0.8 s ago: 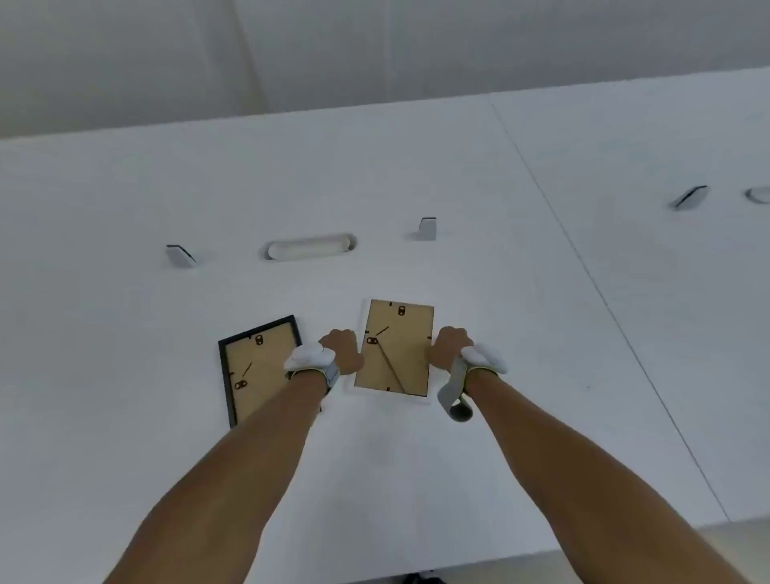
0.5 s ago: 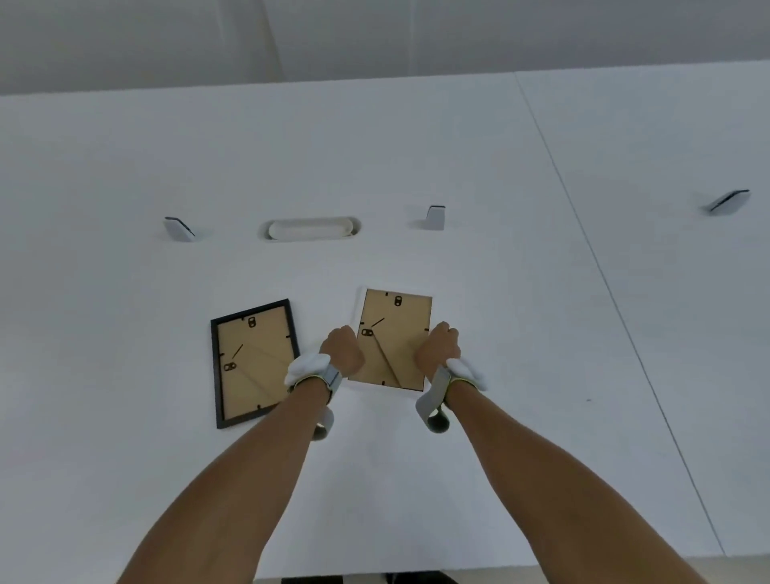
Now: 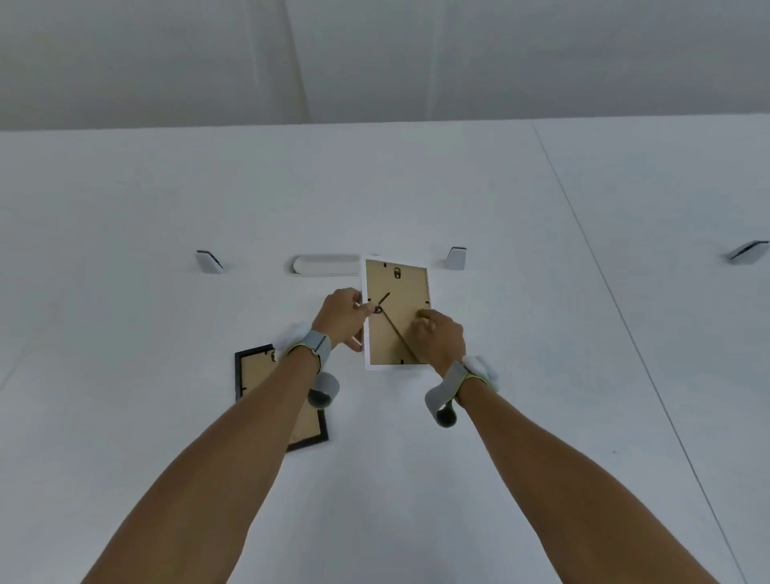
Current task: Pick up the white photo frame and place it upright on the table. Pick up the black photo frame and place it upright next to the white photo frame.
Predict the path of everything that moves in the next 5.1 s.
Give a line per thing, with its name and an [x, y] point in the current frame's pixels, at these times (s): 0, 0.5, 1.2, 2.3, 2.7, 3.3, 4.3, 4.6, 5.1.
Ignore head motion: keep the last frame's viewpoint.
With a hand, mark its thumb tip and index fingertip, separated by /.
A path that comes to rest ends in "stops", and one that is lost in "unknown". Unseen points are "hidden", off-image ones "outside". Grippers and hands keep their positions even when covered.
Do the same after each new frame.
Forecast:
white photo frame: [397, 313] [377, 248] [383, 248] [544, 239] stops
black photo frame: [279, 399] [279, 399] [279, 399] [279, 399] [279, 399] [279, 399] [311, 326] [326, 285] [334, 267]
left hand: [373, 303]/[363, 311] [345, 253]/[338, 252] [351, 235]/[354, 212] [513, 236]/[509, 237] [504, 239]/[499, 235] [290, 314]/[295, 320] [269, 310]/[268, 315] [279, 272]/[280, 274] [292, 265]/[280, 266]
right hand: [424, 320]/[417, 314] [404, 235]/[398, 267] [413, 213]/[416, 231] [591, 237]/[582, 222] [591, 242]/[590, 228] [389, 310]/[385, 305] [341, 317]/[358, 294] [336, 311]/[343, 301] [361, 262]/[351, 296]

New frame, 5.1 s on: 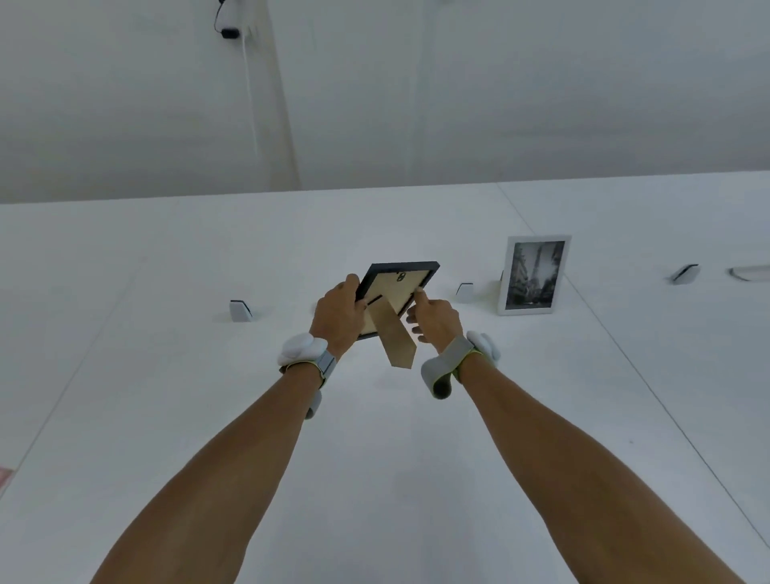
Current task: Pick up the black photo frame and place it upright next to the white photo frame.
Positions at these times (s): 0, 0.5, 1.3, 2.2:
black photo frame: [392, 297] [412, 284] [468, 257] [470, 271]
left hand: [359, 297]/[352, 297] [373, 293]/[374, 299] [440, 243]/[436, 237] [444, 259]/[441, 254]
right hand: [416, 291]/[406, 321] [438, 265]/[441, 276] [506, 217]/[492, 211] [500, 235]/[489, 235]

